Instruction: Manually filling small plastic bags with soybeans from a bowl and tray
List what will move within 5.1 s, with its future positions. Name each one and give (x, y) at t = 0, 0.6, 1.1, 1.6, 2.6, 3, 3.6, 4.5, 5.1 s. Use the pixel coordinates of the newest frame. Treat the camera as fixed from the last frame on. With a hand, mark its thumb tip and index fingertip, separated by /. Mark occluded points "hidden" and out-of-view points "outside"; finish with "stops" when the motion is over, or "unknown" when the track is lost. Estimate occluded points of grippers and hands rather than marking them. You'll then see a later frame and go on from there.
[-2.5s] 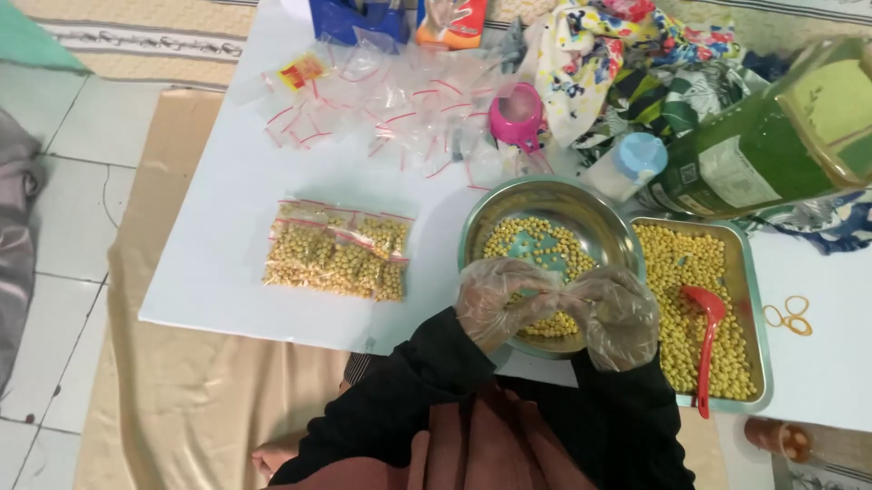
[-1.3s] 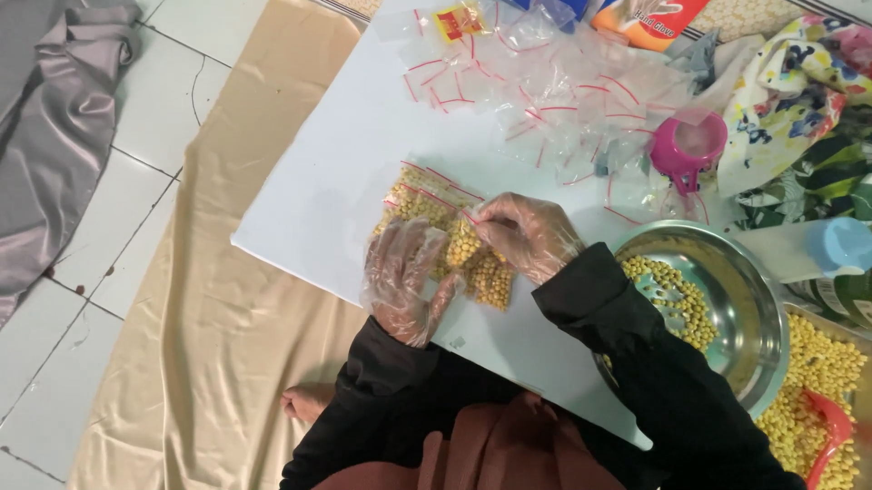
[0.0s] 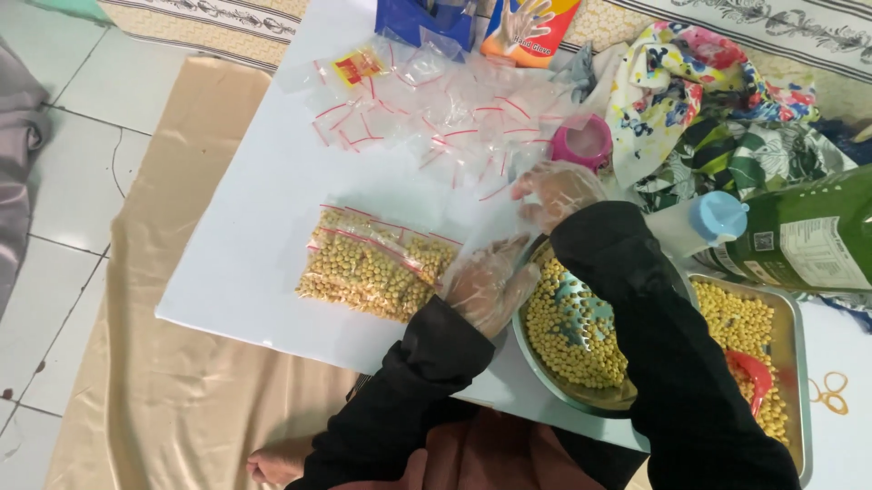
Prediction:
small clear zip bag with red seal: hidden hidden (460, 152) (561, 318) (648, 383) (656, 379) (649, 386) (619, 384) (614, 334)
left hand: (537, 273)/(529, 234) (538, 278)/(522, 245) (529, 274)/(515, 235) (544, 291)/(571, 286) (629, 373)/(618, 356) (667, 390)/(665, 371) (629, 380)/(632, 373) (645, 430)/(655, 376) (626, 359)/(630, 328)
right hand: (521, 210)/(518, 195) (453, 184)/(455, 168) (456, 166)/(455, 161) (595, 294)/(568, 294) (685, 406)/(707, 396) (659, 370)/(724, 366) (669, 406)/(717, 397) (636, 390)/(627, 382) (653, 372)/(674, 346)

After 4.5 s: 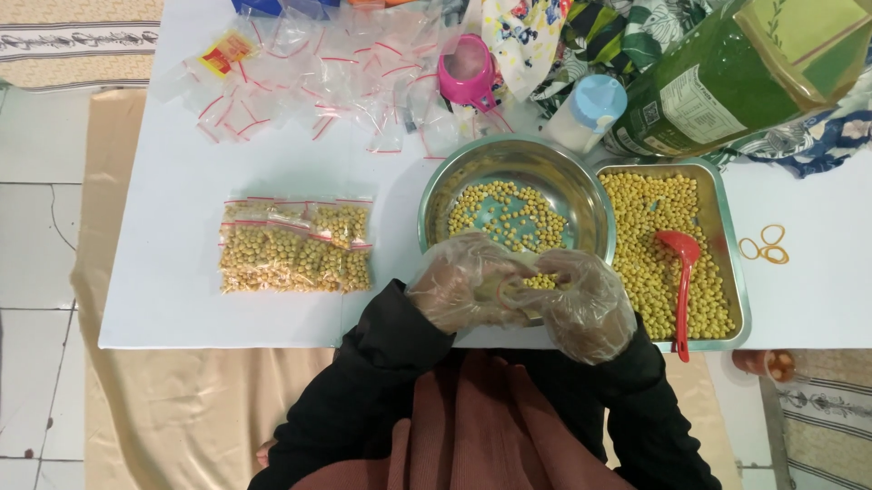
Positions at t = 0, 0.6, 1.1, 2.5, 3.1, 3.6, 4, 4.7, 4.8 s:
small clear zip bag with red seal: (511, 290) (497, 244) (474, 222) (505, 222) (496, 223) (493, 223) (494, 220) (499, 224) (499, 224)
left hand: (527, 324)/(530, 272) (513, 265)/(509, 234) (492, 237)/(480, 197) (522, 240)/(513, 212) (521, 238)/(514, 205) (515, 235)/(511, 201) (513, 233)/(503, 201) (511, 239)/(506, 208) (516, 238)/(512, 203)
right hand: (539, 292)/(529, 287) (534, 269)/(543, 239) (489, 254)/(489, 228) (534, 225)/(525, 223) (504, 238)/(507, 222) (512, 230)/(513, 222) (503, 284)/(507, 252) (538, 221)/(529, 215) (525, 221)/(520, 219)

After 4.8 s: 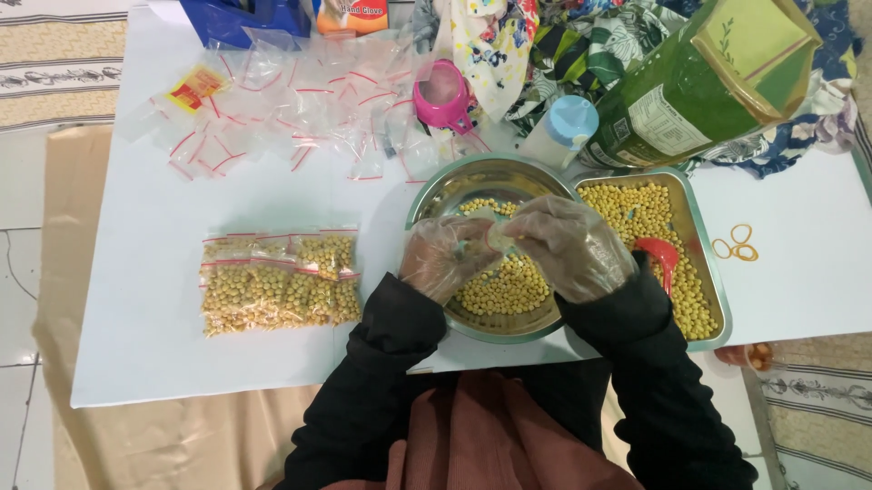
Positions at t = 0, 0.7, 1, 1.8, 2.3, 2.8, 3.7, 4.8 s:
right hand: (512, 234)/(507, 233) (489, 247)/(495, 220) (510, 284)/(512, 252) (513, 263)/(507, 260) (495, 230)/(492, 230) (497, 221)/(491, 225) (513, 279)/(515, 266) (488, 226)/(488, 233)

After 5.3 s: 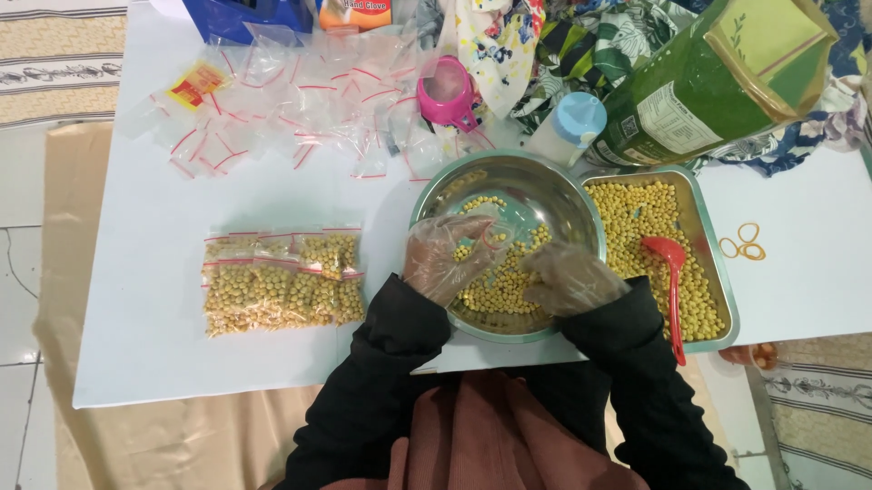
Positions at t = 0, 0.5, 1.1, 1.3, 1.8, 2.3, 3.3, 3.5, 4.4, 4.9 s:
right hand: (525, 289)/(522, 266) (498, 287)/(506, 283) (501, 231)/(505, 235) (497, 227)/(494, 233) (511, 224)/(509, 216) (484, 288)/(487, 271) (495, 231)/(492, 230) (534, 221)/(527, 209) (513, 255)/(517, 254) (492, 234)/(491, 234)

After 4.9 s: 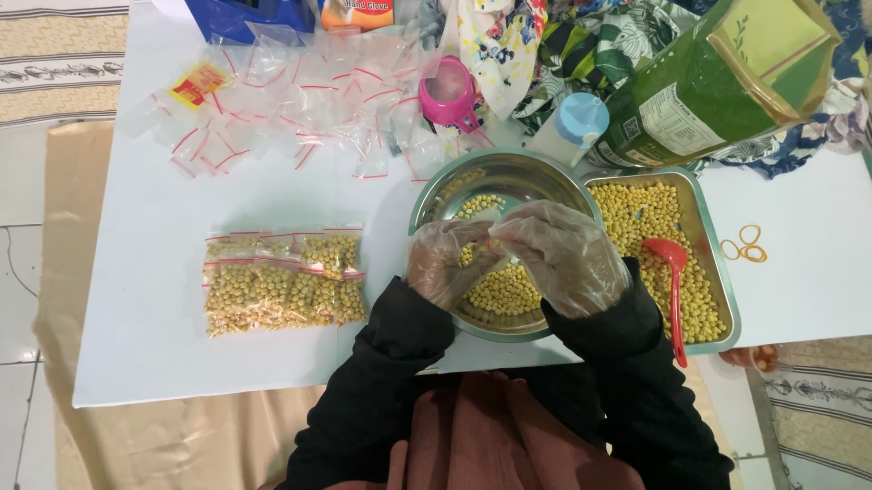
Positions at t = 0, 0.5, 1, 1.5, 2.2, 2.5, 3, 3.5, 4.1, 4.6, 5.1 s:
small clear zip bag with red seal: (484, 249) (484, 244) (486, 246) (485, 246) (489, 249) (484, 237) (469, 240) (474, 240) (473, 244) (454, 224) (470, 238)
left hand: (507, 254)/(497, 231) (506, 253)/(496, 223) (505, 254)/(498, 227) (507, 254)/(496, 230) (506, 270)/(503, 227) (501, 250)/(497, 220) (501, 247)/(486, 204) (500, 248)/(490, 217) (510, 244)/(494, 219) (494, 237)/(481, 203) (504, 245)/(491, 208)
right hand: (497, 234)/(496, 234) (517, 299)/(514, 274) (527, 242)/(529, 243) (496, 244)/(503, 231) (518, 242)/(520, 241) (517, 236)/(523, 220) (505, 275)/(508, 257) (518, 259)/(519, 260) (476, 227)/(478, 228) (511, 232)/(506, 229) (501, 264)/(510, 269)

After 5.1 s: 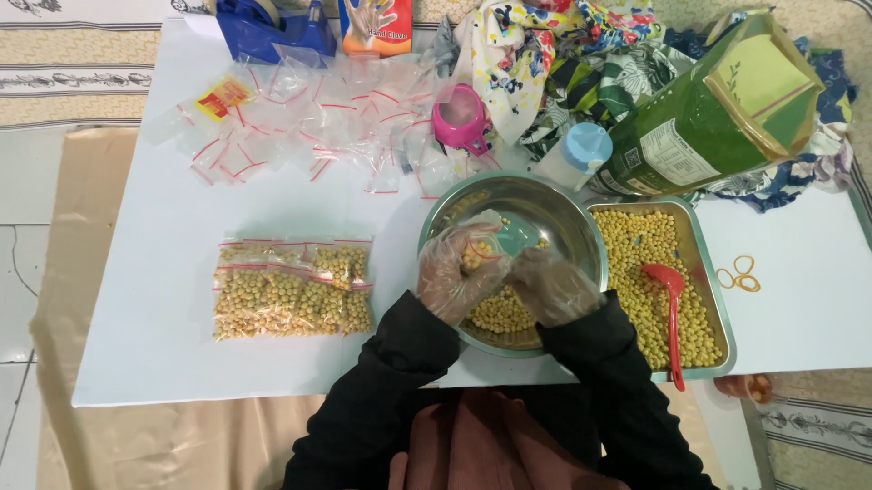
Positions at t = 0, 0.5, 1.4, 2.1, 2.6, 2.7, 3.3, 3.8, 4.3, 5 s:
small clear zip bag with red seal: (478, 250) (478, 256) (495, 254) (501, 250) (505, 251) (504, 251) (506, 252) (506, 252) (506, 254) (499, 261)
left hand: (510, 258)/(499, 223) (509, 256)/(497, 229) (519, 267)/(515, 226) (507, 255)/(500, 241) (509, 250)/(505, 240) (509, 250)/(503, 239) (506, 248)/(497, 240) (506, 245)/(500, 239) (512, 249)/(509, 242) (494, 252)/(491, 246)
right hand: (504, 280)/(512, 285) (487, 239)/(483, 240) (510, 254)/(513, 243) (513, 242)/(522, 240) (512, 245)/(521, 247) (513, 246)/(523, 248) (519, 244)/(532, 244) (519, 244)/(529, 246) (509, 248)/(520, 248) (503, 254)/(524, 252)

